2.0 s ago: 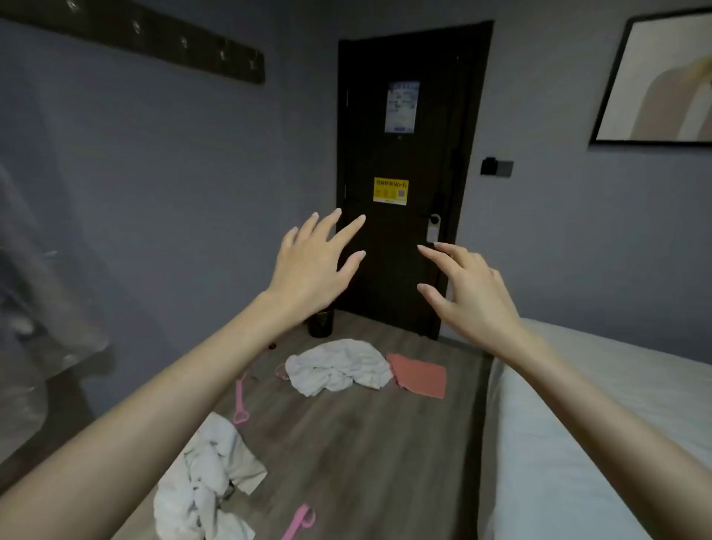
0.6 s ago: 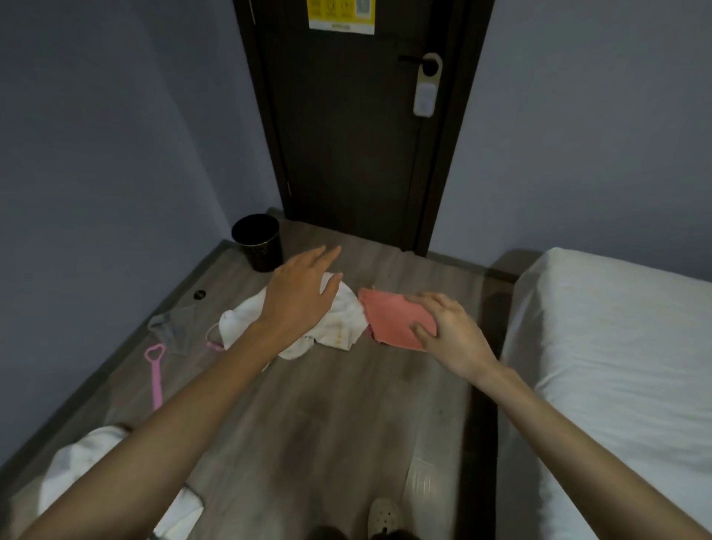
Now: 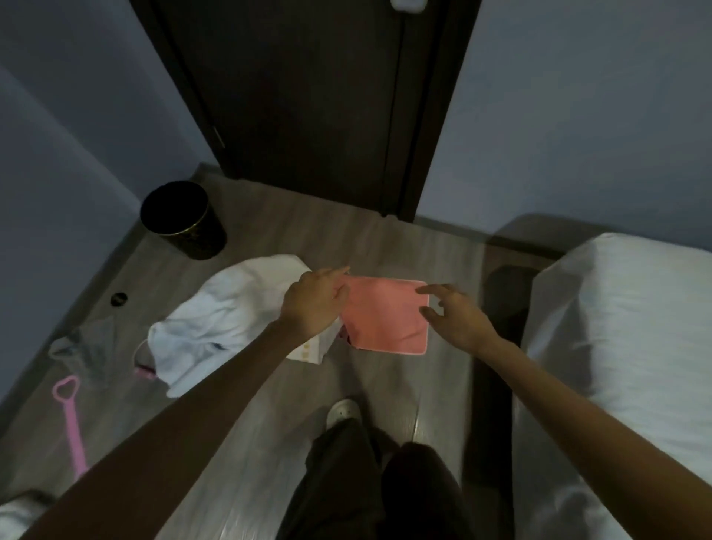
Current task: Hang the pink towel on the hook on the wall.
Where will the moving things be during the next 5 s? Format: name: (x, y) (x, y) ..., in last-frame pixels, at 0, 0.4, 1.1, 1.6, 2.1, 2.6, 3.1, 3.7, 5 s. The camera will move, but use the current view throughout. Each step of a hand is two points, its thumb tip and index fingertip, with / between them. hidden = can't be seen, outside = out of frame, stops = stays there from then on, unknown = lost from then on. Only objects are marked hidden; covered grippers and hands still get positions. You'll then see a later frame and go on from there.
pink towel: (385, 315) (385, 315) (379, 313) (375, 270) (376, 90) outside outside hidden hidden
left hand: (347, 282)/(346, 263) (375, 301)/(373, 291) (364, 318)/(362, 316) (353, 245)/(351, 246) (364, 114)/(339, 71) outside unknown
right hand: (421, 308)/(416, 290) (403, 305)/(400, 300) (389, 318)/(387, 315) (390, 241)/(388, 243) outside outside unknown

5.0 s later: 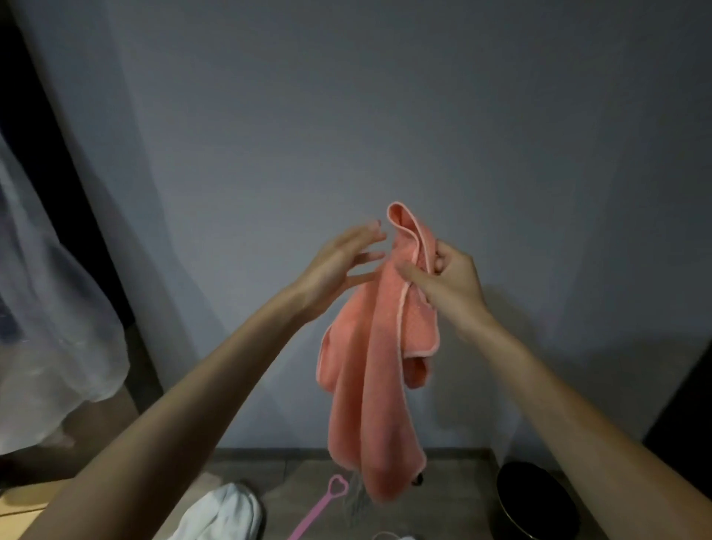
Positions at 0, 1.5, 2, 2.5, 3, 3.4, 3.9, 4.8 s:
pink towel: (380, 356) (298, 241) (298, 200) (351, 158) (490, 107) (547, 77) (546, 73) (539, 73)
left hand: (381, 234)/(384, 224) (289, 139)/(295, 137) (293, 90)/(296, 94) (369, 51)/(369, 54) outside outside outside outside
right hand: (397, 265)/(404, 255) (301, 136)/(315, 126) (310, 87)/(313, 91) (382, 26)/(378, 30) outside outside outside outside

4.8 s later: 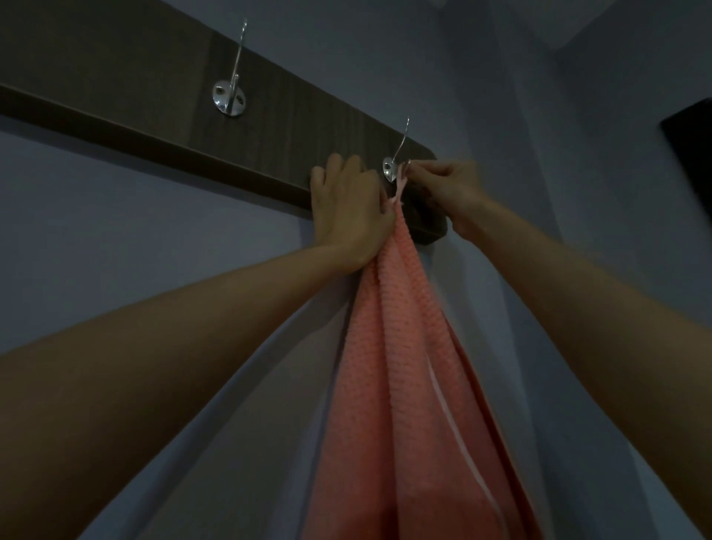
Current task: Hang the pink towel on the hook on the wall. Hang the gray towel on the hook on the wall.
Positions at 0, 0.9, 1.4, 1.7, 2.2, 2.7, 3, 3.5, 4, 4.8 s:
pink towel: (412, 406) (439, 514) outside outside stops
left hand: (393, 192)/(380, 195) (409, 402)/(394, 327) outside unknown
right hand: (408, 169)/(405, 166) (432, 341)/(424, 309) outside unknown

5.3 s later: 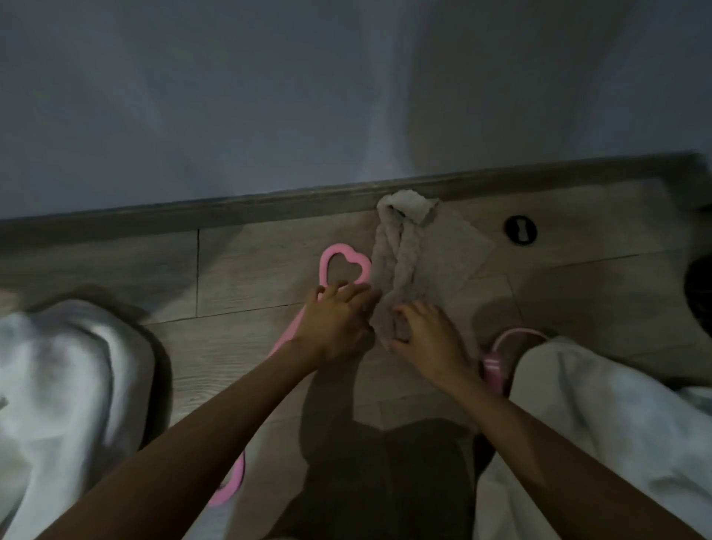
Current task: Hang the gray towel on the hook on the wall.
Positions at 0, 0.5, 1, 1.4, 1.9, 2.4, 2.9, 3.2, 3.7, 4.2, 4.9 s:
left hand: (372, 326)/(376, 284) (424, 312)/(412, 236) unknown
right hand: (387, 338)/(394, 310) (484, 240)/(476, 230) unknown

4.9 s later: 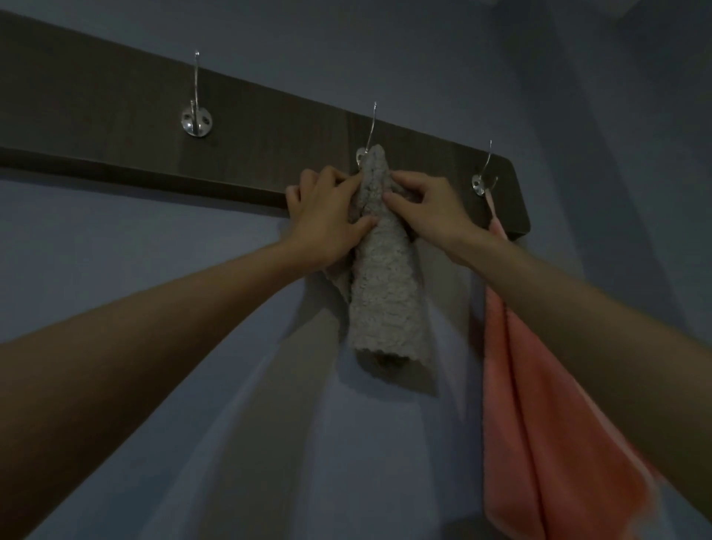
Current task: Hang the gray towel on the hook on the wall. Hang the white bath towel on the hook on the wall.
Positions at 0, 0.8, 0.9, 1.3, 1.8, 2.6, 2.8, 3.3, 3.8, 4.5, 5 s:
small gray towel: (384, 267) (398, 248) (396, 247) (377, 253) (377, 253) hidden hidden hidden hidden hidden hidden
left hand: (379, 212)/(368, 170) (361, 196)/(341, 135) (348, 207)/(327, 142) outside/(221, 329) unknown
right hand: (383, 196)/(381, 176) (412, 216)/(414, 173) (411, 230)/(412, 182) outside/(397, 434) unknown

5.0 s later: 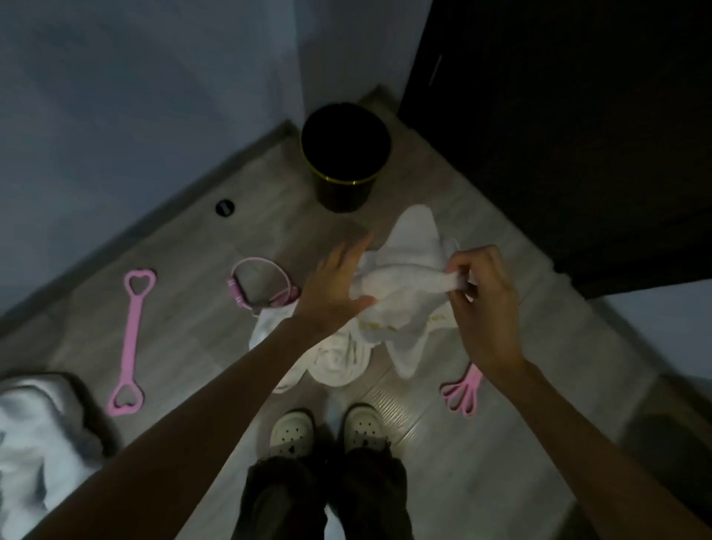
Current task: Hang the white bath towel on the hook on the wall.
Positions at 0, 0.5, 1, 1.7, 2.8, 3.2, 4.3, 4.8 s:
white bath towel with gold lettering: (384, 301) (413, 272) outside hidden hidden hidden hidden hidden
left hand: (382, 296)/(368, 233) (369, 202)/(325, 36) unknown

